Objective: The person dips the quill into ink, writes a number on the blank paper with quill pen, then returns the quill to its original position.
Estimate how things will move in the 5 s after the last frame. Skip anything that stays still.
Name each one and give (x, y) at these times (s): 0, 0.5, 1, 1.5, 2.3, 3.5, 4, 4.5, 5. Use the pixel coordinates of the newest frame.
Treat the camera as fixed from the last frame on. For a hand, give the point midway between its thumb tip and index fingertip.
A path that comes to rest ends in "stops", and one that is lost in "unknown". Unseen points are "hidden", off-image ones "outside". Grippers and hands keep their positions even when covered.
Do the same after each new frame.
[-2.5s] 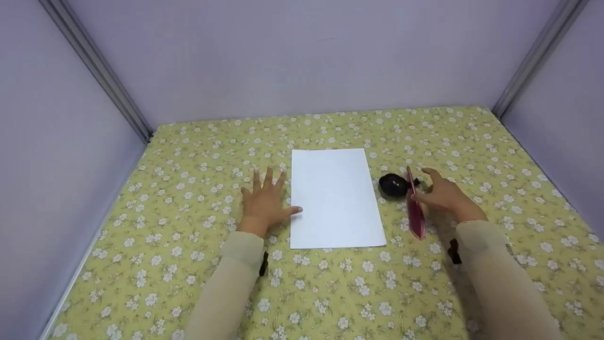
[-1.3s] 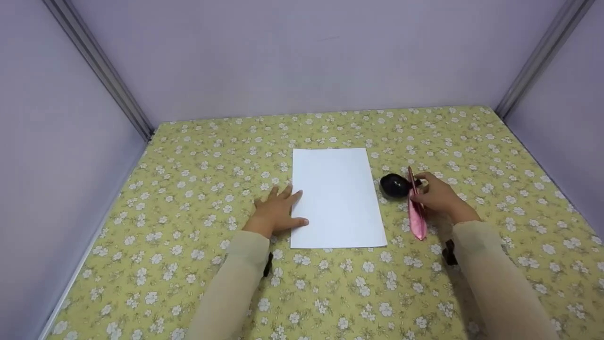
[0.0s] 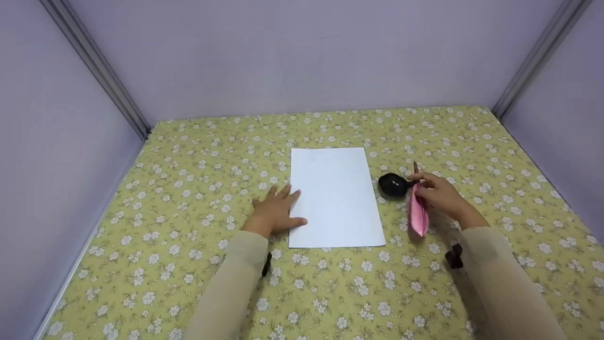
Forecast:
dark red feather quill pen: (418, 202) (413, 196) (411, 189) (421, 179) (444, 172) (433, 179) (436, 173) (422, 163) (398, 157)
right hand: (410, 183) (413, 176) (409, 176) (409, 171) (413, 172) (409, 183) (410, 176) (398, 163) (379, 161)

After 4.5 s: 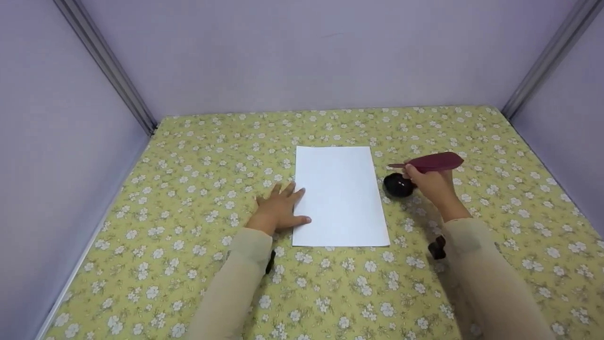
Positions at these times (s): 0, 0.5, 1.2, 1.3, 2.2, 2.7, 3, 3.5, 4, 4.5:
dark red feather quill pen: (428, 163) (405, 157) (381, 160) (380, 162) (371, 169) (368, 175) (365, 178) (364, 186) (369, 192) (378, 197)
right hand: (404, 163) (384, 161) (364, 164) (362, 165) (353, 176) (349, 184) (346, 189) (345, 197) (348, 205) (357, 210)

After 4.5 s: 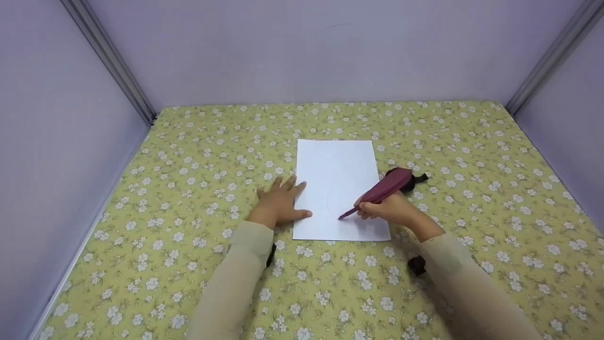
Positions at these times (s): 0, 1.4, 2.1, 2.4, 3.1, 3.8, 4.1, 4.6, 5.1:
dark red feather quill pen: (379, 192) (405, 183) (403, 180) (400, 178) (388, 172) (376, 172) (373, 173) (370, 175) (368, 176)
right hand: (358, 205) (383, 193) (382, 187) (379, 186) (369, 180) (358, 179) (354, 180) (350, 182) (347, 186)

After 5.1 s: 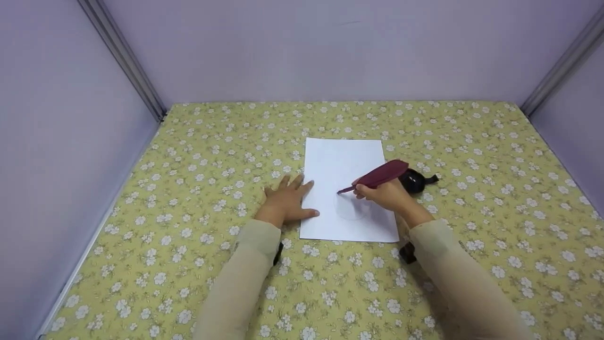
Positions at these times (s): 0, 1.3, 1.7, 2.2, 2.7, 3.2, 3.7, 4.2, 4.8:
dark red feather quill pen: (377, 177) (394, 160) (403, 156) (421, 154) (445, 154) (461, 159) (463, 169) (445, 195) (439, 208)
right hand: (355, 186) (366, 156) (375, 150) (394, 146) (417, 149) (433, 152) (440, 164) (438, 181) (433, 197)

